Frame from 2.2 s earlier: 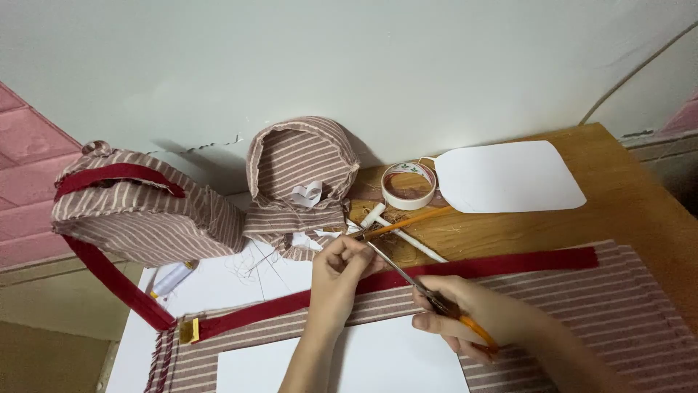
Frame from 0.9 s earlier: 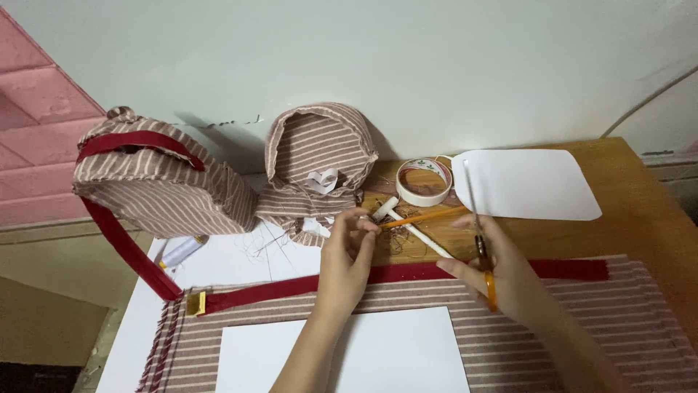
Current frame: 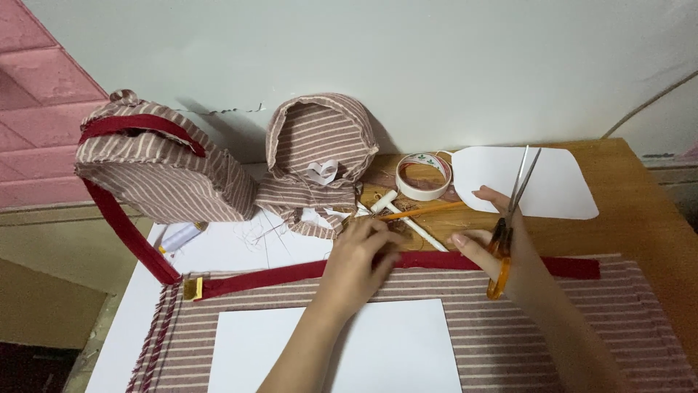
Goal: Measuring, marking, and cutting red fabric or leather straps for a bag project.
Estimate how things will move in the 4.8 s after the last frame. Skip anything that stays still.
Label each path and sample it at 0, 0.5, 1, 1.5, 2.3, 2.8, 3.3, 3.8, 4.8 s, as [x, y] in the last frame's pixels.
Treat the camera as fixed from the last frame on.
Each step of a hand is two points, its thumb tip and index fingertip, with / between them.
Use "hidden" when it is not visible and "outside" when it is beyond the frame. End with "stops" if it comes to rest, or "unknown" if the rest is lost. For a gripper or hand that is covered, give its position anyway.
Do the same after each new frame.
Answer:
orange-handled scissors: [505, 227] [498, 233] [467, 242] [452, 252] stops
left hand: [397, 258]/[403, 244] [406, 267]/[406, 261] [406, 255]/[410, 247] [403, 276]/[418, 254] [392, 267]/[409, 251] stops
right hand: [447, 243]/[473, 198] [448, 259]/[464, 213] [446, 265]/[456, 252] [434, 271]/[445, 261] [434, 272]/[443, 260] [437, 268]/[437, 261] [435, 272]/[437, 262] stops

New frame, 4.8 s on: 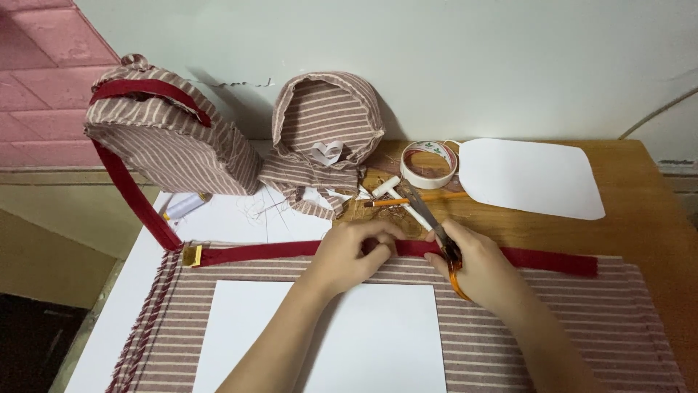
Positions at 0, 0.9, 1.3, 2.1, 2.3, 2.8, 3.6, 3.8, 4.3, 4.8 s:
orange-handled scissors: [445, 240] [451, 223] [439, 220] [419, 246] [421, 239] [422, 240] [418, 242] stops
left hand: [386, 251]/[403, 238] [372, 207]/[366, 182] [377, 206]/[366, 178] [367, 210]/[348, 219] [364, 214]/[350, 219] [366, 213]/[350, 220] [357, 218]/[349, 221] [355, 221]/[351, 221] [352, 222]/[349, 224] [371, 213]/[353, 224]
right hand: [426, 258]/[437, 249] [426, 250]/[439, 202] [433, 257]/[439, 198] [422, 270]/[407, 236] [420, 261]/[412, 225] [417, 263]/[410, 224] [414, 265]/[407, 225] [413, 264]/[409, 223] [409, 272]/[401, 230] [408, 269]/[403, 228]

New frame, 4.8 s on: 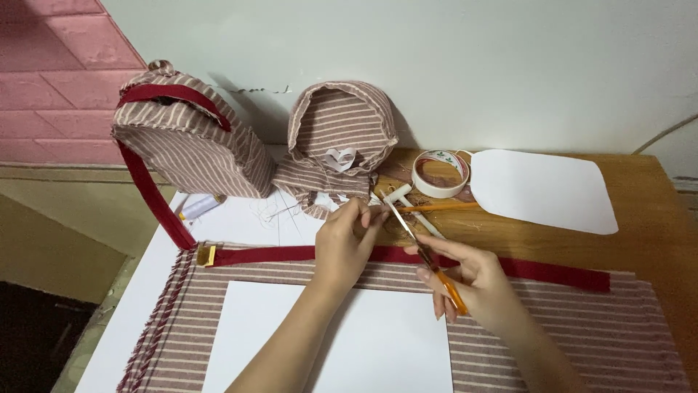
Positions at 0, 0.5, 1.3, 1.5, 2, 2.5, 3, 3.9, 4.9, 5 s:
orange-handled scissors: [424, 254] [431, 246] [420, 250] [420, 254] [419, 248] [412, 262] [410, 269] [412, 263] [423, 250] [423, 250]
left hand: [382, 220]/[365, 230] [379, 217]/[362, 228] [376, 207]/[355, 217] [380, 213]/[361, 224] [380, 211]/[362, 223] [342, 194]/[364, 187] [337, 188]/[357, 195] [337, 187]/[342, 218] [351, 193]/[350, 224] [352, 194]/[352, 222]
right hand: [418, 277]/[414, 236] [422, 267]/[423, 226] [416, 278]/[412, 234] [416, 280]/[411, 237] [416, 276]/[414, 232] [426, 282]/[409, 242] [423, 287]/[403, 251] [428, 278]/[406, 247] [437, 262]/[419, 235] [440, 260]/[420, 236]

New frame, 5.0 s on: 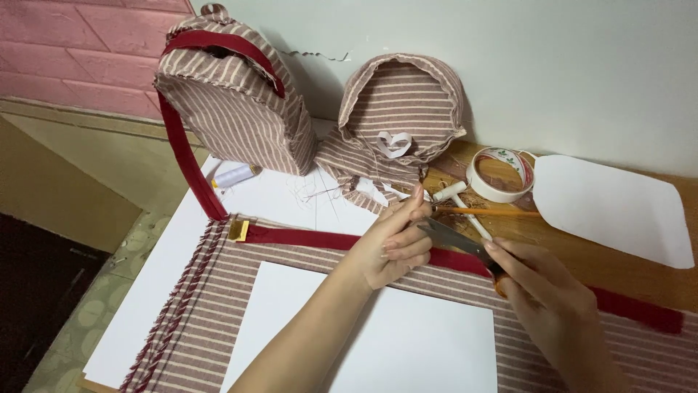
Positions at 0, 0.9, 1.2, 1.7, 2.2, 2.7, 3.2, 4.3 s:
orange-handled scissors: [487, 262] [498, 254] [494, 256] [495, 261] [493, 259] [493, 261] [493, 261] [503, 260]
left hand: [417, 189]/[414, 221] [414, 196]/[420, 216] [413, 202]/[417, 219] [413, 207]/[414, 223] stops
right hand: [505, 275]/[489, 247] [511, 272]/[507, 241] [505, 274]/[505, 246] [511, 272]/[500, 249] [516, 272]/[499, 250] [514, 272]/[500, 248] [511, 276]/[499, 248] [512, 275]/[513, 245]

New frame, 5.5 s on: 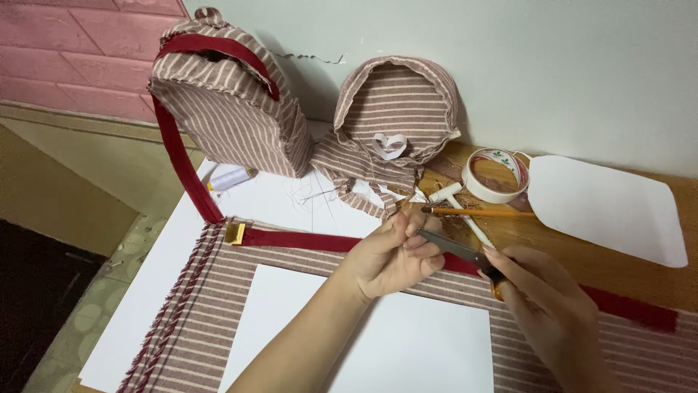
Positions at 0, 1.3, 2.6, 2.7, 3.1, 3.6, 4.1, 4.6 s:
orange-handled scissors: [485, 264] [476, 291] [473, 294] [473, 294] [473, 293] [479, 286] [478, 284] [472, 294]
left hand: [403, 218]/[408, 233] [409, 192]/[399, 223] [415, 199]/[404, 229] [414, 200]/[405, 229] [417, 198]/[405, 227] [408, 193]/[398, 226] [420, 211]/[391, 233] [415, 237]/[390, 241]
right hand: [508, 277]/[491, 254] [457, 313]/[461, 265] [467, 313]/[458, 263] [470, 313]/[458, 262] [487, 322]/[458, 263] [475, 313]/[472, 261] [467, 301]/[474, 260] [486, 322]/[457, 268]

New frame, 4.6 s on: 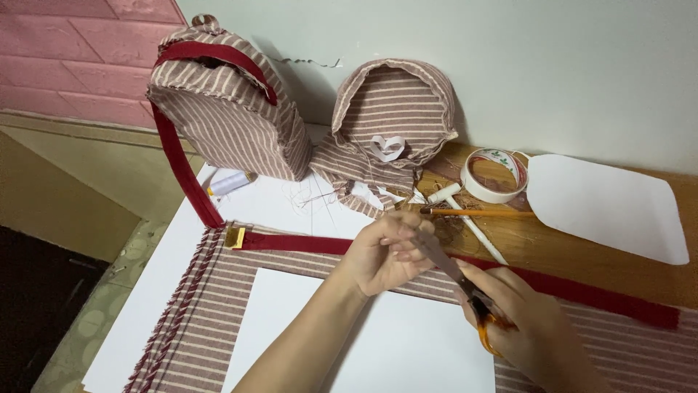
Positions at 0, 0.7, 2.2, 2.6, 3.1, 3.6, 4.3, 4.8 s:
orange-handled scissors: [471, 293] [470, 295] [489, 273] [502, 272] [482, 297] [495, 268] [484, 269] [471, 258]
left hand: [413, 236]/[387, 241] [408, 241]/[386, 238] [425, 205]/[433, 207] [443, 224]/[430, 184] [398, 198]/[399, 207] [423, 204]/[417, 211] [476, 252]/[483, 255] [466, 237]/[469, 245]
right hand: [486, 321]/[456, 267] [466, 311]/[459, 267] [474, 297]/[484, 252] [476, 294]/[492, 249] [475, 315]/[452, 299] [475, 289]/[466, 262] [487, 314]/[475, 275] [477, 318]/[453, 269]

